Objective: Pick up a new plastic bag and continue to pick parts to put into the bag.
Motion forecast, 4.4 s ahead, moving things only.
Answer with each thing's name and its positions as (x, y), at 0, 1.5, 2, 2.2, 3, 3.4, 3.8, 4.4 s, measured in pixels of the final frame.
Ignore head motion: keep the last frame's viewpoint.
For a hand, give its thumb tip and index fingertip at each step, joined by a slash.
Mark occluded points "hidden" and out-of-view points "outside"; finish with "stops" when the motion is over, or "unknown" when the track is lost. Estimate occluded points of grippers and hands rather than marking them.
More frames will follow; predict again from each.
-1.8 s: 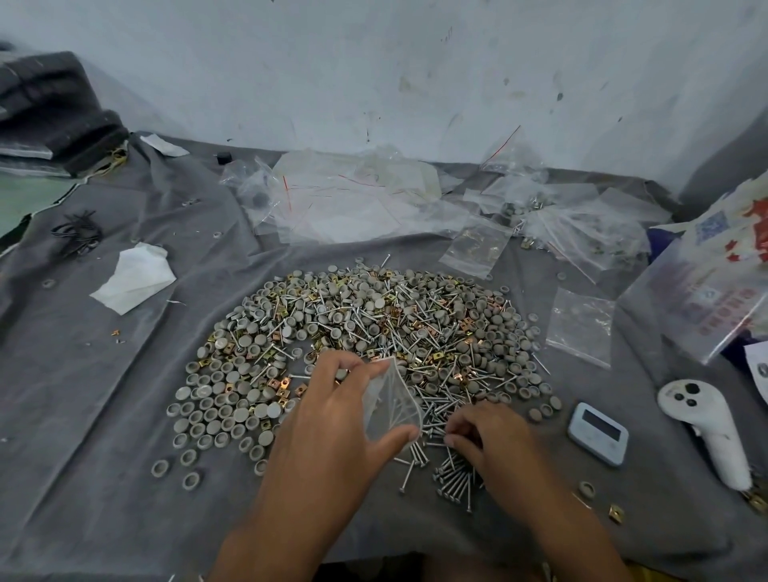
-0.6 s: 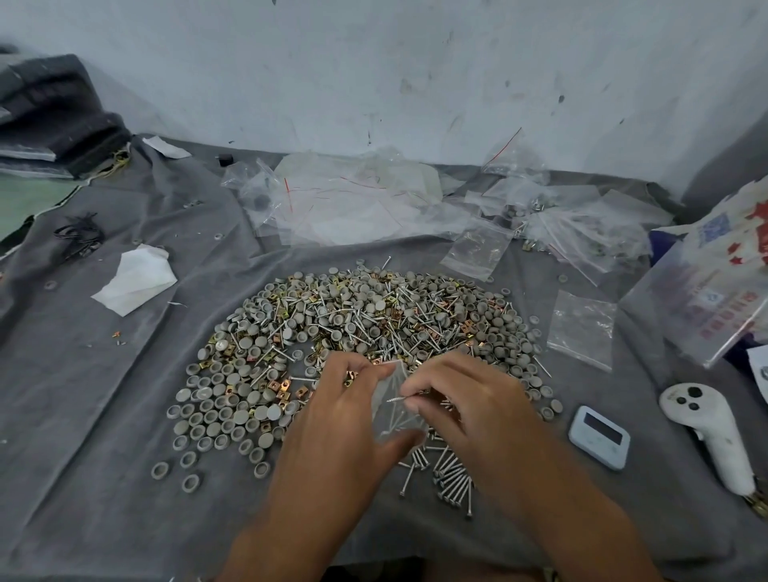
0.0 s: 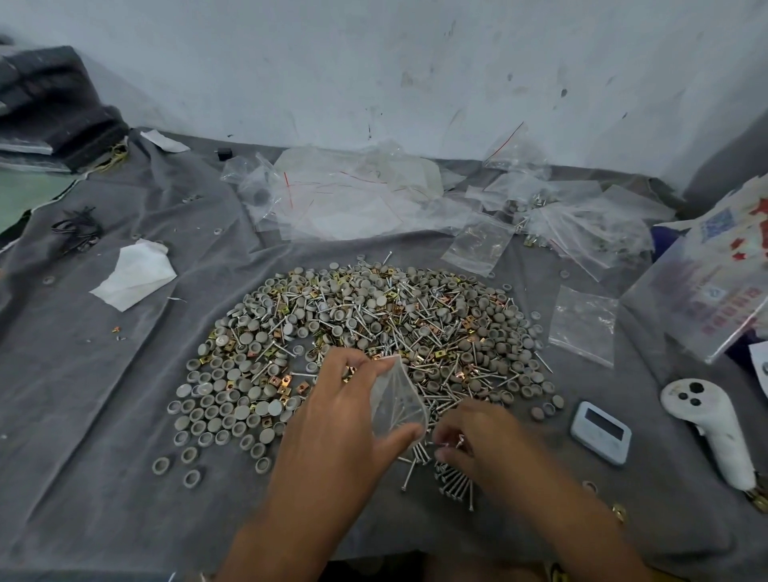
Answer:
clear zip bag with red seal: (396, 401) (386, 400) (380, 401) (387, 399) (388, 398) (383, 395) (375, 399) (377, 399)
long silver screws: (442, 445) (397, 386) hidden hidden hidden hidden hidden hidden
round grey plastic caps: hidden hidden hidden hidden (446, 310) (459, 299) (383, 382) hidden
left hand: (430, 435)/(399, 358) (421, 426)/(395, 356) (422, 422)/(394, 358) (423, 437)/(393, 355) (426, 431)/(392, 342) (423, 430)/(394, 343) (418, 430)/(390, 362) (414, 428)/(386, 352)
right hand: (429, 449)/(430, 440) (398, 388)/(381, 379) (386, 406)/(380, 390) (451, 336)/(445, 335) (448, 310)/(441, 310) (450, 301)/(457, 287) (382, 390)/(382, 379) (392, 386)/(388, 373)

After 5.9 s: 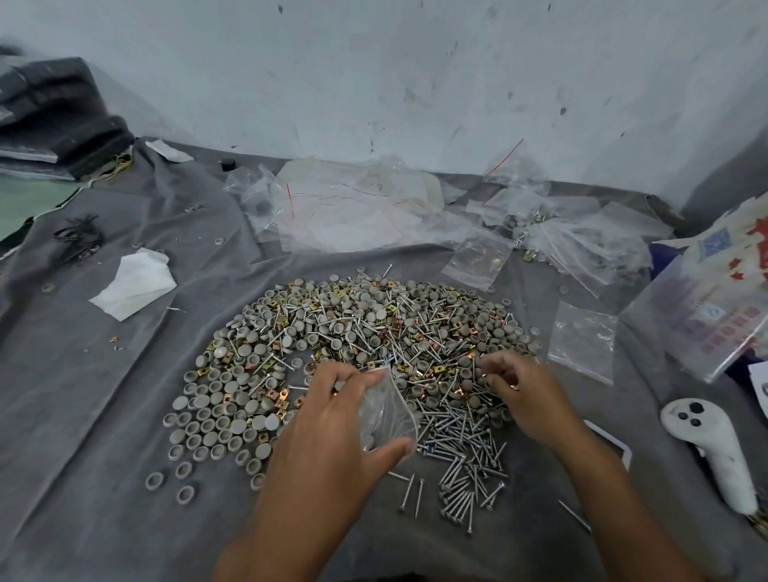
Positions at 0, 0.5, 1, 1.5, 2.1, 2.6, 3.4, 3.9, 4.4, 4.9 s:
round grey plastic cap: hidden hidden hidden hidden (493, 413) (499, 388) hidden hidden hidden hidden
square brass nut: hidden hidden hidden hidden hidden hidden hidden hidden (429, 371) (405, 398)
right hand: (484, 376)/(475, 369) (464, 380)/(465, 382) (384, 412)/(396, 397) (470, 369)/(471, 362) (492, 422)/(487, 411) (498, 385)/(492, 391) (396, 391)/(399, 386) (434, 368)/(429, 361) (432, 371)/(413, 359) (391, 392)/(392, 395)

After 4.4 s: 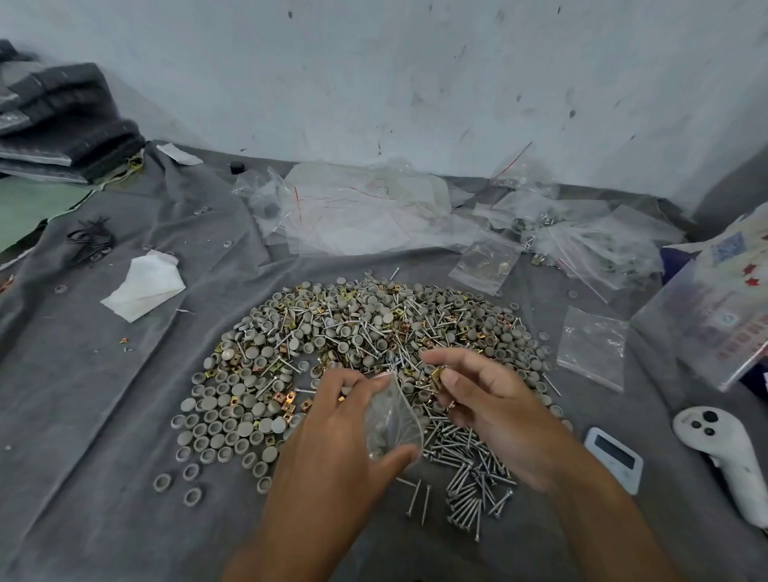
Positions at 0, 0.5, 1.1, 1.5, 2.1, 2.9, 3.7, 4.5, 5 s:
clear zip bag with red seal: (392, 420) (392, 421) (386, 422) (396, 419) (391, 419) (390, 418) (384, 416) (389, 417) (398, 439)
square brass nut: (438, 377) (414, 404) (382, 441) (380, 443) (379, 443) (378, 442) (373, 440) (374, 442) hidden
left hand: (430, 457)/(402, 371) (430, 453)/(406, 374) (421, 447)/(404, 386) (431, 453)/(402, 368) (428, 455)/(397, 368) (425, 453)/(395, 365) (421, 447)/(393, 363) (423, 440)/(402, 368) (398, 401)/(401, 408)
right hand: (441, 376)/(422, 364) (400, 397)/(401, 401) (377, 425)/(390, 403) (427, 353)/(422, 355) (445, 375)/(443, 368) (428, 388)/(426, 369) (440, 388)/(445, 379) (413, 404)/(408, 403) (405, 406)/(407, 407)

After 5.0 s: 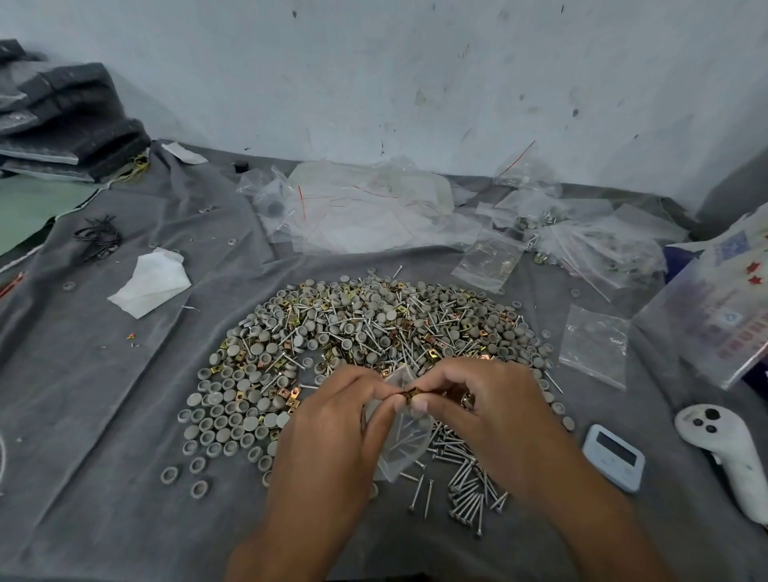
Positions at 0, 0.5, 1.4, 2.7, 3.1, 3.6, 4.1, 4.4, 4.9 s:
clear zip bag with red seal: (401, 432) (399, 434) (395, 426) (386, 412) (389, 412) (387, 409) (393, 416) (396, 420) (412, 440)
square brass nuts: (408, 395) (405, 393) (386, 400) hidden hidden hidden hidden hidden hidden
left hand: (401, 395)/(404, 402) (405, 398)/(403, 413) (383, 404)/(402, 376) (418, 447)/(399, 360) (423, 444)/(404, 359) (423, 445)/(402, 355) (427, 450)/(407, 370) (380, 410)/(412, 374) (401, 396)/(390, 369)
right hand: (408, 399)/(409, 400) (409, 396)/(410, 407) (416, 387)/(422, 412) (434, 353)/(440, 350) (440, 345)/(436, 351) (440, 337)/(438, 347) (400, 401)/(396, 392) (423, 360)/(398, 336) (447, 384)/(428, 372)

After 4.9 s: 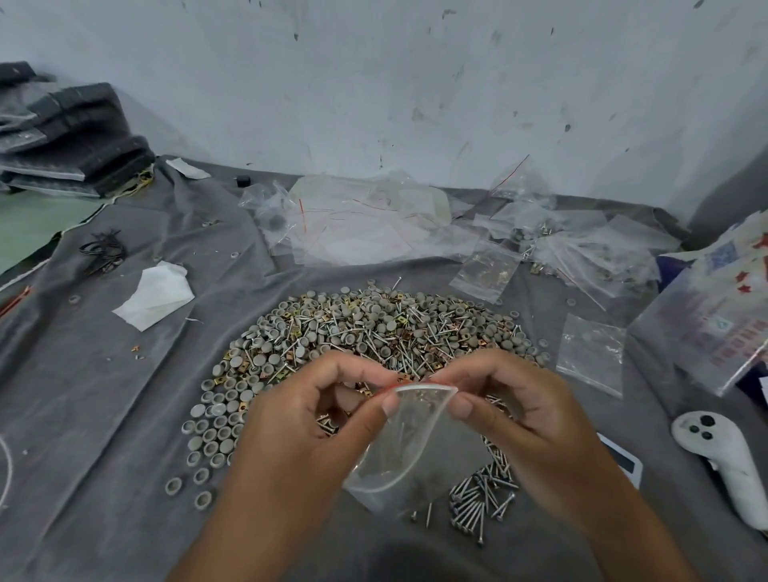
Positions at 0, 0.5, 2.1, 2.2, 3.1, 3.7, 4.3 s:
clear zip bag with red seal: (414, 446) (445, 443) hidden hidden (455, 474) (458, 480) (464, 474)
left hand: (403, 404)/(392, 379) (446, 420)/(441, 399) unknown
right hand: (447, 392)/(428, 380) (461, 391)/(449, 394) unknown

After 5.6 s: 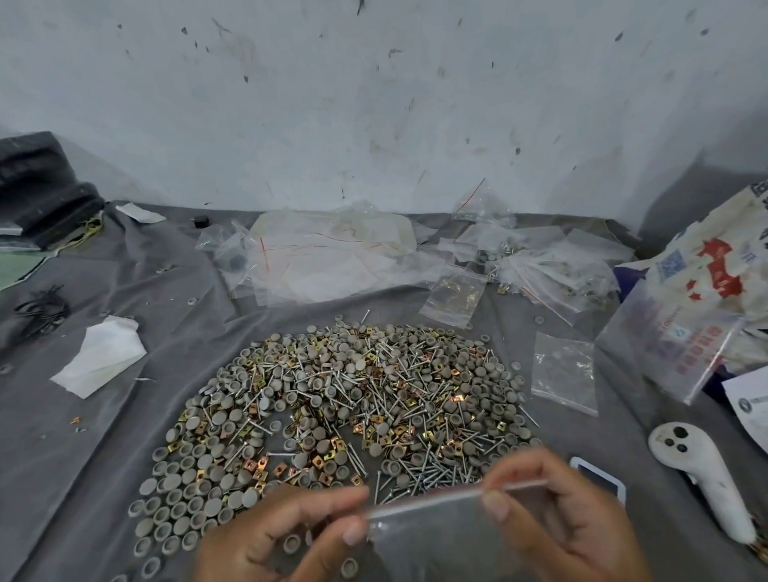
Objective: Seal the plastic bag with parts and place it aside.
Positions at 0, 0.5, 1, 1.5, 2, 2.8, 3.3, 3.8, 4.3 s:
clear zip bag with red seal: (450, 533) (557, 208) (544, 262) (553, 276) stops
small empty clear plastic bag: (564, 373) (564, 373) (564, 373) (564, 373) (564, 373) (571, 365) (392, 458) outside outside
right hand: (477, 512)/(474, 495) (569, 180)/(572, 182) (528, 280)/(523, 272) (482, 404)/(476, 384) (484, 387)/(485, 385) (569, 380)/(563, 391) (383, 532)/(387, 527) (401, 553)/(401, 547) (391, 554)/(384, 563)

